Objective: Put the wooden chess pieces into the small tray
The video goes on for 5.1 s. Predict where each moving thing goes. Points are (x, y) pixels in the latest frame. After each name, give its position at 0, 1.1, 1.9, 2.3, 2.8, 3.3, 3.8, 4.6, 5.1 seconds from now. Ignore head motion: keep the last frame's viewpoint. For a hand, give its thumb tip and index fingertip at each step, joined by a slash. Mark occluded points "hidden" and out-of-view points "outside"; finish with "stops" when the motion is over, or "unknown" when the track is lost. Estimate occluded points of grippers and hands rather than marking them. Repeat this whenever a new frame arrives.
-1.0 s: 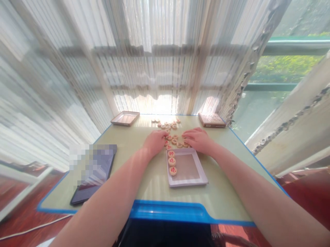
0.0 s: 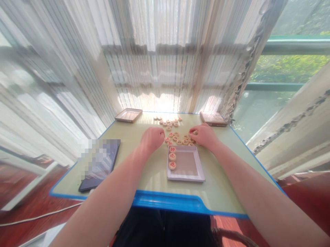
round wooden chess piece with red character: (193, 132) (184, 162) (172, 165) stops
right hand: (191, 133)/(190, 132) (186, 166)/(187, 164) (174, 165)/(177, 166) (172, 166)/(175, 170) (174, 164)/(173, 165) (202, 132)/(200, 128) (191, 134)/(188, 130) (192, 133)/(189, 133) (192, 132)/(190, 133)

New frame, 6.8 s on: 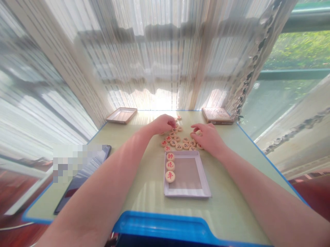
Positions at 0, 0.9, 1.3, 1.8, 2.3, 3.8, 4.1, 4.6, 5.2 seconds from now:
round wooden chess piece with red character: hidden hidden hidden hidden hidden (210, 141) (209, 141) (185, 156) (178, 172)
left hand: (169, 129)/(175, 129) (167, 123)/(172, 124) (164, 122)/(170, 123) (166, 118)/(171, 116) (166, 143)/(166, 140) (170, 152)/(166, 157) (167, 154)/(164, 156) (164, 150)/(162, 152) (165, 151)/(162, 152)
right hand: (194, 134)/(191, 129) (195, 134)/(192, 131) (204, 132)/(197, 130) (203, 132)/(200, 129) (212, 139)/(209, 133) (207, 145)/(210, 144) (207, 144)/(209, 144) (187, 159)/(184, 157) (181, 172)/(181, 170)

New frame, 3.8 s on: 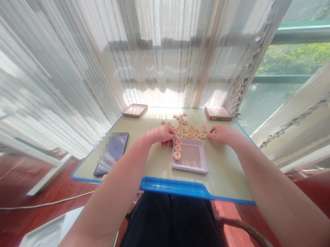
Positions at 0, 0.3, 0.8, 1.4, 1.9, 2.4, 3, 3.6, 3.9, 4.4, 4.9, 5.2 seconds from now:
round wooden chess piece with red character: (210, 133) (210, 133) (189, 141) (184, 153) (181, 158) (177, 159) (175, 159) stops
right hand: (208, 136)/(210, 136) (207, 135)/(210, 136) (191, 143)/(189, 142) (186, 153)/(186, 153) (184, 156)/(182, 157) (181, 158)/(181, 158) (177, 155)/(175, 154) (176, 154)/(176, 155) (178, 155)/(176, 155) (178, 159)/(179, 162) (177, 158)/(179, 162) (187, 141)/(185, 140)

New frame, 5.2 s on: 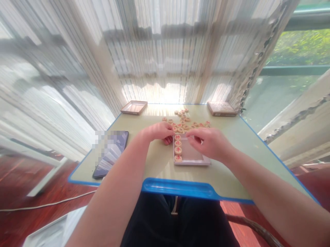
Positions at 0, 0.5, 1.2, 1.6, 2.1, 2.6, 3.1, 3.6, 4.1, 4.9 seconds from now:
left hand: (176, 135)/(173, 136) (170, 122)/(172, 120) (168, 125)/(176, 126) (164, 125)/(172, 121) (165, 126)/(173, 122) (164, 125)/(173, 121) (162, 124)/(169, 119) (164, 123)/(168, 123) (168, 124)/(170, 122) (168, 124)/(171, 123)
right hand: (192, 138)/(189, 136) (209, 122)/(205, 119) (210, 123)/(204, 122) (208, 131)/(206, 129) (209, 135)/(210, 131) (209, 135)/(206, 131) (209, 135)/(209, 134) (209, 136)/(208, 134) (209, 131)/(206, 128) (208, 123)/(204, 122)

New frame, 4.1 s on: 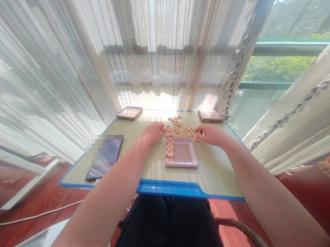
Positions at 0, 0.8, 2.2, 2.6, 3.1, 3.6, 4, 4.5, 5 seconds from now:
round wooden chess piece with red character: hidden hidden (184, 115) (188, 122) (193, 119) (208, 149) (194, 137) (179, 140) (179, 139)
round wooden chess piece with red character: (196, 139) (196, 139) (196, 139) (196, 139) (196, 139) (206, 152) stops
left hand: (162, 130)/(164, 128) (162, 129)/(165, 128) (161, 125)/(165, 122) (161, 125)/(166, 123) (161, 123)/(166, 124) (145, 122)/(146, 114) (165, 125)/(168, 128) (181, 142)/(180, 143) (178, 138)/(177, 147)
right hand: (198, 136)/(196, 134) (197, 129)/(194, 128) (181, 117)/(181, 119) (186, 123)/(184, 122) (192, 121)/(190, 120) (210, 154)/(207, 149) (193, 141)/(191, 136) (181, 143)/(177, 141) (182, 144)/(178, 139)

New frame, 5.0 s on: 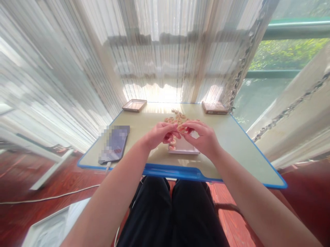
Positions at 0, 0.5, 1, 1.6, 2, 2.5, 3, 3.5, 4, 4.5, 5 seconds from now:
round wooden chess piece with red character: (181, 129) (180, 130) (174, 146) stops
round wooden chess piece with red character: (208, 141) (208, 141) (208, 141) (208, 141) (208, 141) (208, 141) (208, 139) (208, 137) (182, 134) (179, 134) (178, 133)
left hand: (180, 127)/(179, 136) (179, 130)/(179, 132) (165, 119)/(165, 126) (168, 121)/(168, 130) (166, 121)/(167, 129) (166, 120)/(167, 128) (166, 118)/(166, 126) (166, 124)/(169, 125) (168, 127)/(173, 128) stops
right hand: (184, 133)/(180, 128) (181, 134)/(180, 129) (175, 148)/(173, 144) (174, 149)/(171, 146) (174, 150)/(172, 149) (176, 146)/(174, 145) (182, 141)/(179, 139) (207, 138)/(203, 135) (183, 137)/(181, 137) (181, 136)/(180, 138) (180, 135)/(179, 137)

